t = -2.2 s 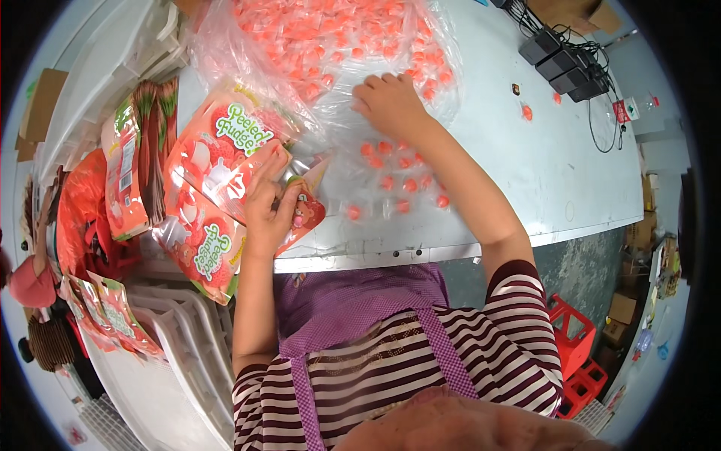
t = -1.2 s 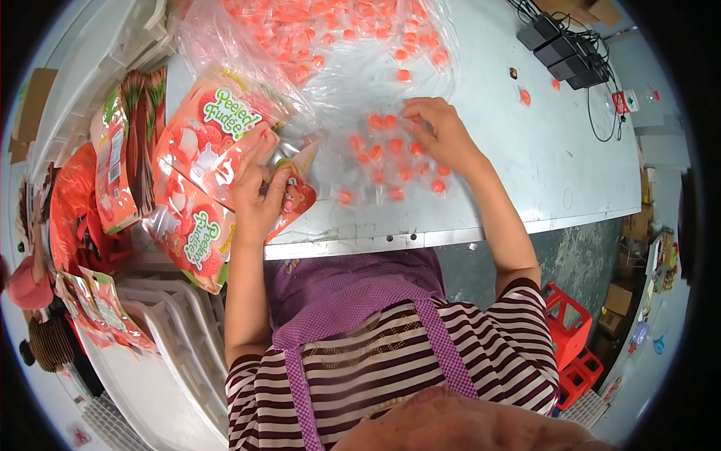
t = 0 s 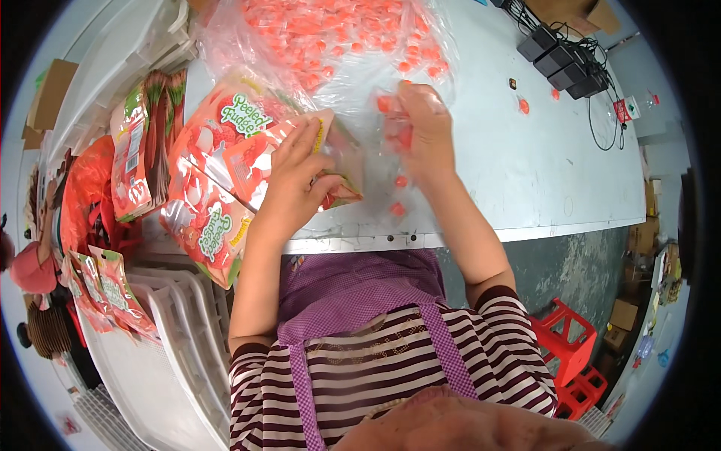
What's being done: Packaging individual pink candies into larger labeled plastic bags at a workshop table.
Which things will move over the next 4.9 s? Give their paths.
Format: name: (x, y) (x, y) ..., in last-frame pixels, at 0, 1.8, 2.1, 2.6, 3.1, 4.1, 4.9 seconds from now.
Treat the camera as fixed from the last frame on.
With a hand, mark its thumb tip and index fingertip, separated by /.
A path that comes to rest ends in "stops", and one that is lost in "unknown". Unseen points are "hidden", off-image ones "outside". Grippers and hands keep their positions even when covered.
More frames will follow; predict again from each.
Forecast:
red Peeled Fudge pouch: (291, 165) (278, 215) (286, 214) (323, 193) (337, 183) (325, 191) (338, 221)
handful of wrapped pink candies: (397, 122) (284, 211) (296, 210) (328, 189) hidden hidden hidden
handful of wrapped pink candies: hidden (424, 171) (398, 185) (402, 194) (431, 150) (367, 169) hidden
left hand: (333, 180)/(327, 169) (257, 231)/(252, 223) (265, 233)/(259, 224) (308, 211)/(303, 203) (354, 196)/(349, 191) (353, 194)/(346, 187) (324, 260)/(318, 241)
right hand: (396, 91)/(391, 105) (338, 203)/(336, 177) (376, 201)/(378, 162) (379, 200)/(383, 187) (428, 124)/(421, 136) (392, 172)/(366, 152) (350, 297)/(343, 252)

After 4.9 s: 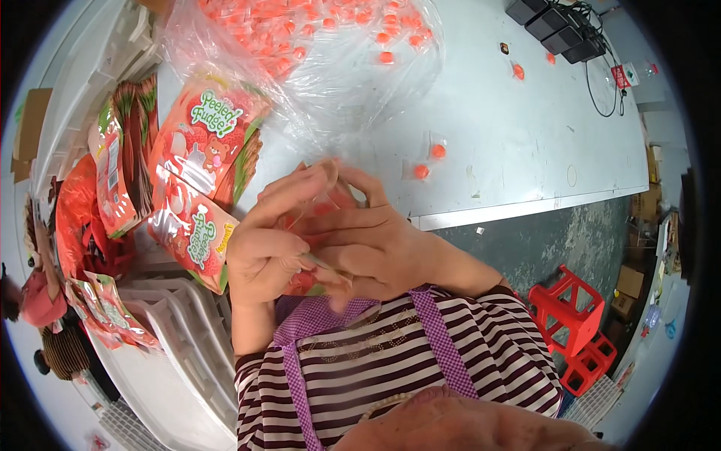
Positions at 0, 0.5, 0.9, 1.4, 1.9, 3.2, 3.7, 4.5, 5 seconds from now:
red Peeled Fudge pouch: (315, 220) (242, 220) (290, 208) (296, 217) (307, 276) (315, 212) (315, 219) (311, 257) (325, 263)
pair of wrapped pink candies: (429, 161) (357, 172) (386, 156) (263, 208) hidden hidden hidden hidden hidden
left hand: (302, 268)/(296, 244) (205, 275)/(195, 247) (283, 234)/(269, 231) (295, 216)/(283, 206) (323, 257)/(320, 263) (298, 273)/(266, 210) (270, 241)/(263, 234) (295, 259)/(281, 250) (320, 264)/(310, 250)
right hand: (337, 298)/(326, 251) (351, 195)/(344, 155) (369, 154)/(375, 157) (314, 238)/(292, 148) (362, 263)/(338, 245) (373, 189)/(386, 176) (378, 171)/(389, 168) (351, 216)/(357, 198) (363, 218)/(352, 228)

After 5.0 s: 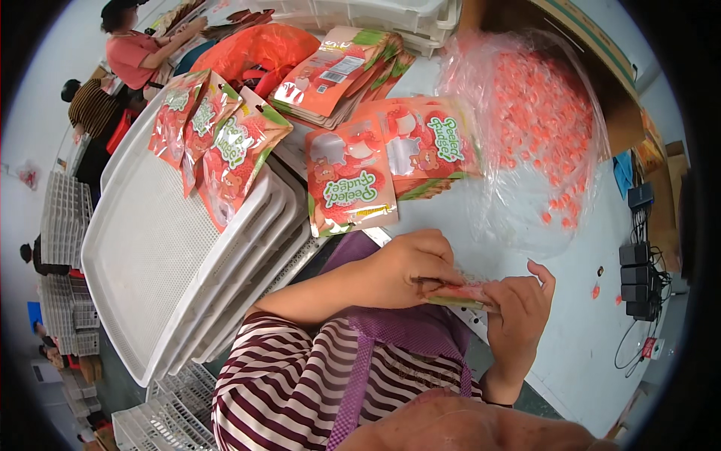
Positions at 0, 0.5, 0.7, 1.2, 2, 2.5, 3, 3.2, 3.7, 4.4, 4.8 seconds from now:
red Peeled Fudge pouch: (456, 295) (457, 305) (460, 309) (436, 296) (183, 152) stops
red Peeled Fudge pouch: (349, 180) (349, 180) (349, 180) (349, 180) (349, 180) (376, 176) (397, 183) (421, 190) (422, 200) (410, 211) (426, 212)
left hand: (442, 294)/(459, 279) (450, 307)/(465, 292) (446, 307)/(462, 295) (397, 304)/(426, 277) (207, 171)/(180, 139) (365, 223)/(367, 197) (409, 247)/(411, 221) (420, 246)/(423, 227) (416, 243)/(418, 242) (414, 253)/(432, 242) (418, 247)/(418, 239)
right hand: (493, 291)/(491, 290) (490, 300)/(485, 296) (494, 301)/(492, 296) (503, 297)/(513, 285) (449, 224)/(457, 202) (398, 223)/(392, 226) (407, 237)/(408, 238) (403, 249)/(411, 239) (395, 259)/(413, 246) (439, 246)/(442, 238) (447, 244)/(452, 234)

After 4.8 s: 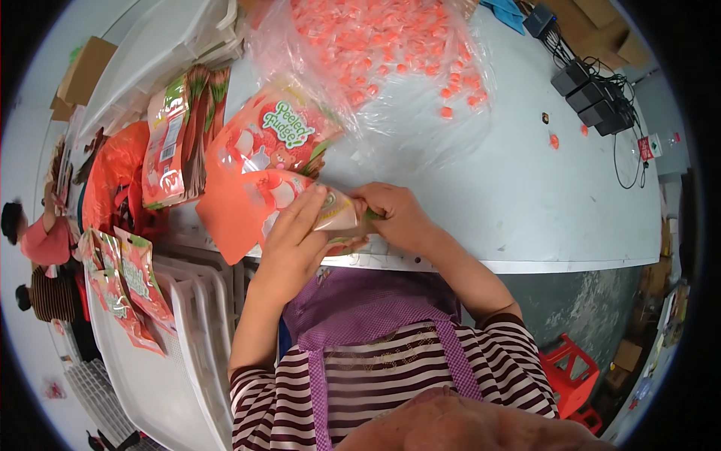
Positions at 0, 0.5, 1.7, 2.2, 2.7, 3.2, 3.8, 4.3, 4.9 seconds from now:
red Peeled Fudge pouch: (306, 209) (300, 196) (310, 196) (313, 197) (316, 197) (315, 196) stops
group of wrapped pink candies: hidden hidden (435, 192) (429, 208) (409, 222) (397, 222) (397, 222) (397, 222) (408, 215)
left hand: (327, 240)/(320, 236) (339, 216)/(326, 208) (327, 203)/(320, 193) (328, 202)/(319, 199) (330, 199)/(324, 192) (328, 201)/(322, 193) (326, 199)/(321, 192) stops
right hand: (354, 215)/(352, 204) (344, 27)/(356, 6) (468, 153)/(461, 133) (429, 236)/(428, 218) (389, 229)/(400, 196) (426, 217)/(445, 189) (429, 197)/(441, 170) (419, 196)/(433, 164) (430, 218)/(441, 191)

